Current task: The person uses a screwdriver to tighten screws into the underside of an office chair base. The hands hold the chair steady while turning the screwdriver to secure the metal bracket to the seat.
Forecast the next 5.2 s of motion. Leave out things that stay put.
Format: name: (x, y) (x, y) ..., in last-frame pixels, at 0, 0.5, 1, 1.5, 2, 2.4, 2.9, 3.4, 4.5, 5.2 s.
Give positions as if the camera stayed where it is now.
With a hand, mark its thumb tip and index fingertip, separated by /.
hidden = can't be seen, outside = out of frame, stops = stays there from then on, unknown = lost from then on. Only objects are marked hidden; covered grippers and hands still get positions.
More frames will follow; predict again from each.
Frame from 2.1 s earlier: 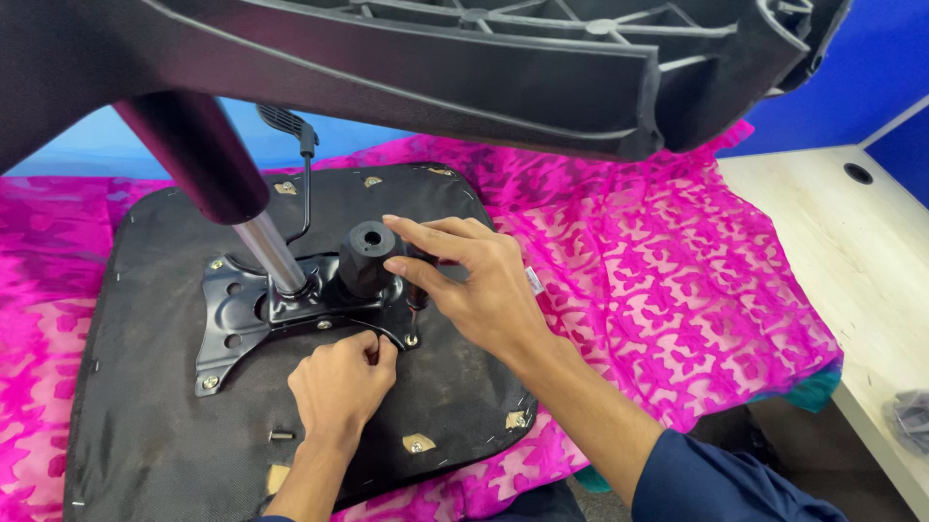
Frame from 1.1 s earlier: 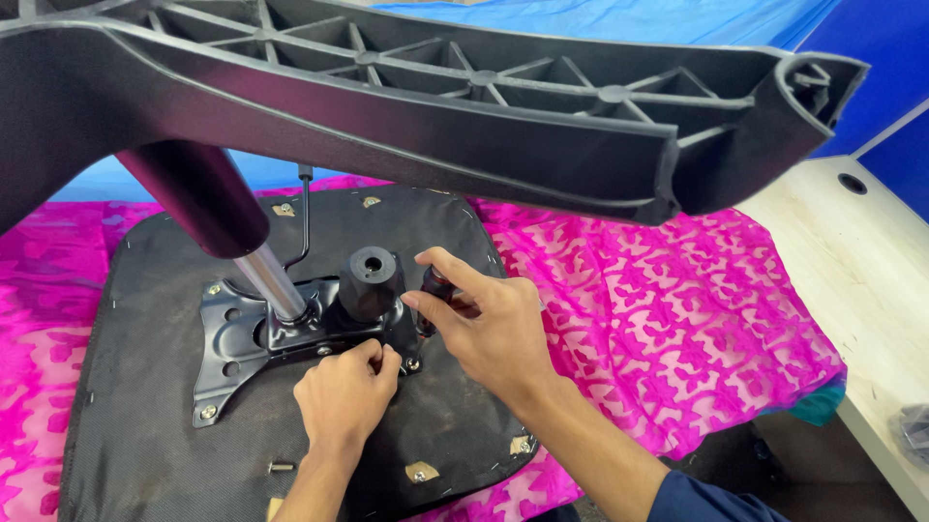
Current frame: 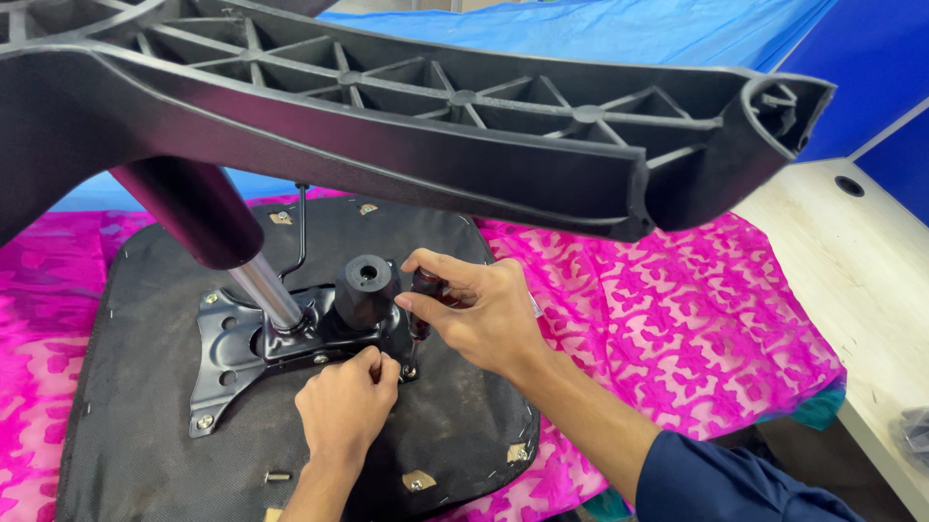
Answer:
screwdriver with dark red handle: (422, 300) (425, 297) (425, 297) (428, 302) (448, 325) (437, 330) (435, 325) (442, 320) (433, 325) (434, 306)
right hand: (404, 301)/(405, 267) (405, 295)/(408, 260) (409, 294)/(410, 262) (403, 292)/(409, 278) (452, 307)/(465, 310) (444, 320)/(466, 320) (440, 337)/(435, 320) (418, 303)/(462, 295) (460, 331)/(424, 331) (429, 322)/(416, 263)

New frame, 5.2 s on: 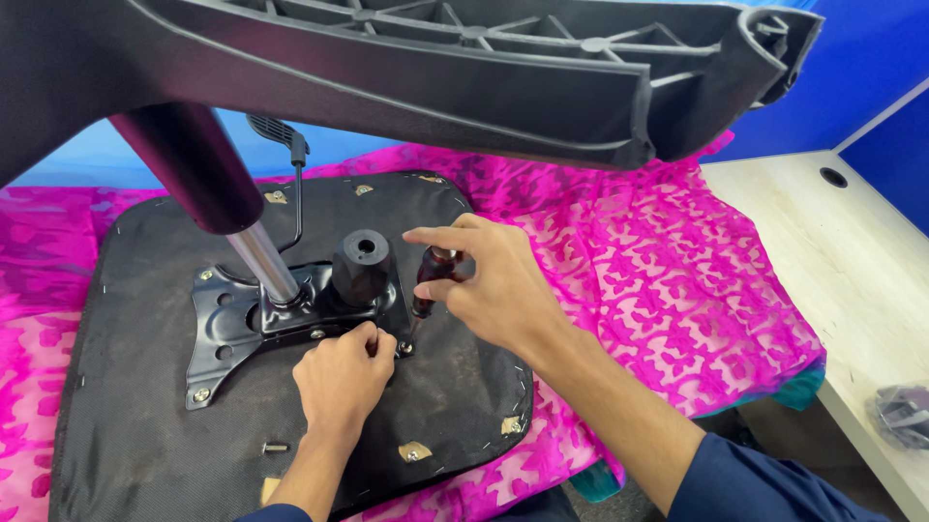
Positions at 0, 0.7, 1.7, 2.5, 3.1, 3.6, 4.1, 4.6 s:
screwdriver with dark red handle: (430, 281) (412, 293) (412, 303) (407, 299) (409, 304) (426, 301) (420, 305) (423, 309)
right hand: (425, 297)/(412, 239) (393, 299)/(391, 249) (406, 307)/(400, 269) (428, 293)/(402, 264) (404, 309)/(403, 271) (417, 309)/(419, 270) (435, 306)/(416, 275) (407, 317)/(417, 284)

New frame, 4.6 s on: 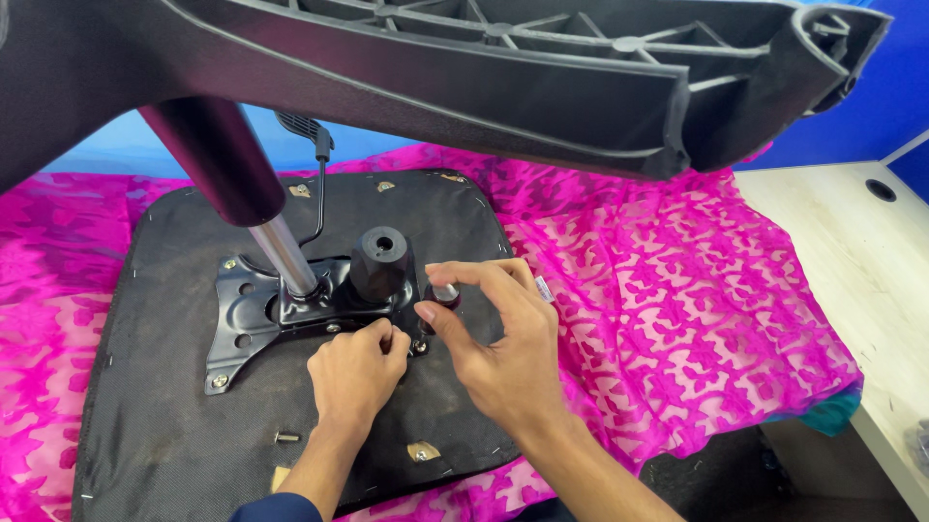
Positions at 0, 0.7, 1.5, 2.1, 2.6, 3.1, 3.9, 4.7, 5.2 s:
right hand: (422, 311)/(434, 279) (436, 299)/(432, 267) (439, 292)/(448, 271) (459, 291)/(446, 253) (458, 293)/(445, 252) (431, 298)/(436, 281) (453, 288)/(440, 249) (444, 294)/(433, 259) (437, 289)/(449, 272)

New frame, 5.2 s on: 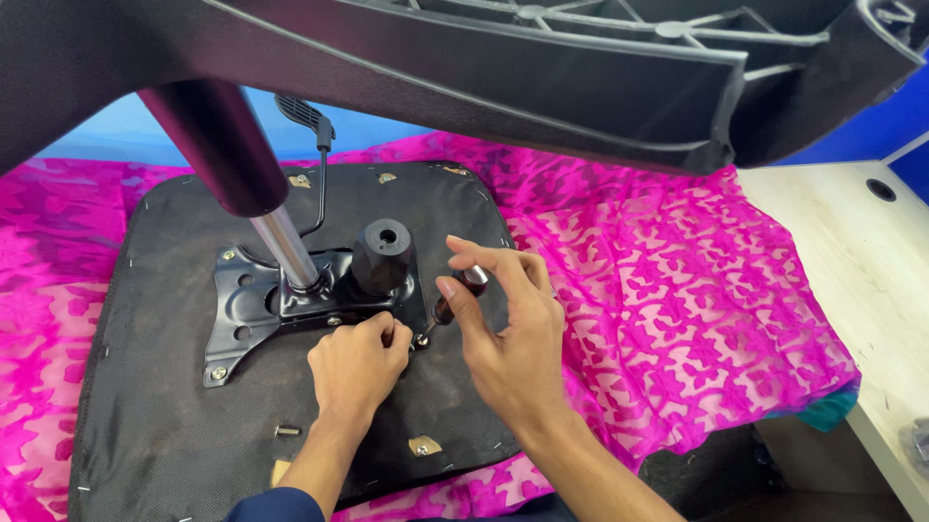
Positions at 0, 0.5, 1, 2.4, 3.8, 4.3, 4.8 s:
screwdriver with dark red handle: (456, 297) (446, 292) (437, 296) (447, 290) (439, 291) (433, 292) (431, 306)
right hand: (443, 284)/(456, 266) (427, 294)/(442, 263) (425, 295)/(429, 262) (437, 284)/(446, 255) (446, 285)/(440, 255) (448, 296)/(437, 275) (445, 307)/(422, 266)

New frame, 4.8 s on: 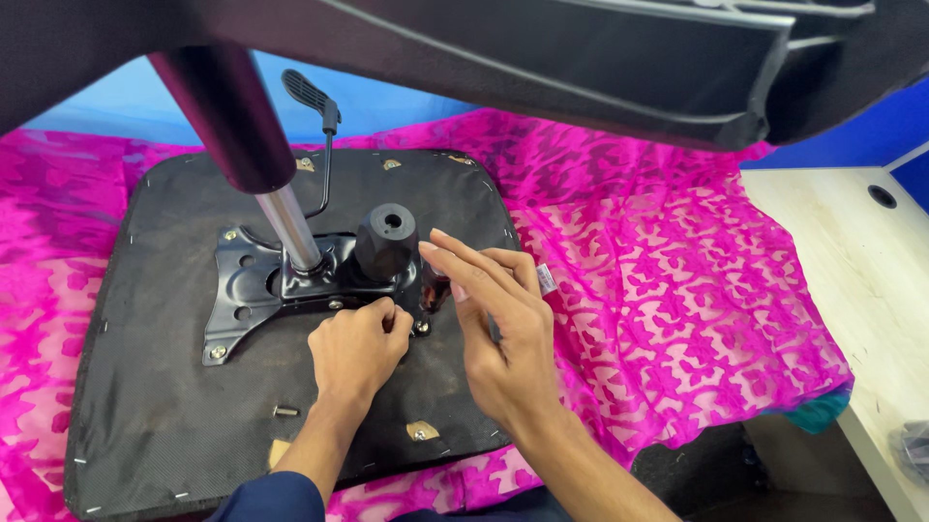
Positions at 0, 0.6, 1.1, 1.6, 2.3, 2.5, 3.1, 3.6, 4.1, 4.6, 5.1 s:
screwdriver with dark red handle: (436, 289) (430, 300) (467, 300) (448, 278) (448, 279) (451, 277) (437, 273) (436, 260) (435, 251) (445, 263) (439, 272)
left hand: (400, 310)/(388, 329) (404, 305)/(391, 328) (402, 305)/(392, 325) (404, 306)/(394, 328) (405, 307)/(395, 327) (405, 307)/(395, 326) (406, 308)/(397, 327) (411, 313)/(393, 332) (416, 320)/(404, 323) (427, 325)/(412, 318) (431, 328)/(410, 322)
right hand: (449, 290)/(428, 248) (424, 320)/(421, 280) (464, 298)/(475, 274) (455, 280)/(455, 244) (443, 286)/(452, 261) (445, 290)/(456, 245) (445, 280)/(442, 236) (429, 273)/(433, 234) (432, 266)/(427, 229) (444, 269)/(440, 227) (444, 266)/(439, 234)

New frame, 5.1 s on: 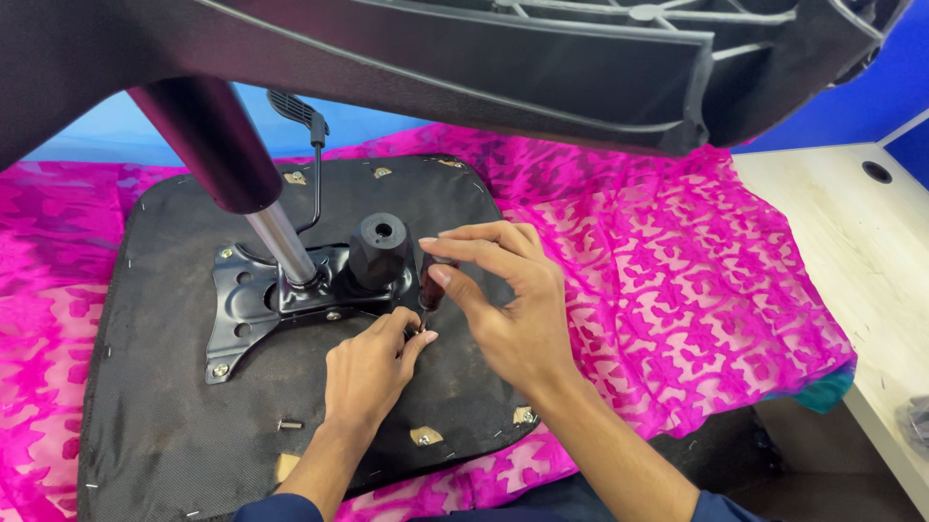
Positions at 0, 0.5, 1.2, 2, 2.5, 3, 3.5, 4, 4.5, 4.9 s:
screwdriver with dark red handle: (434, 281) (440, 281) (422, 279) (425, 284) (424, 278) (429, 286) (419, 295) (426, 291) (430, 284) (432, 286)
right hand: (439, 275)/(432, 244) (428, 281)/(442, 254) (422, 290)/(418, 259) (438, 271)/(416, 236) (410, 276)/(411, 234) (412, 283)/(412, 245) (408, 289)/(403, 251) (427, 282)/(419, 255) (438, 274)/(427, 241) (428, 280)/(430, 251)

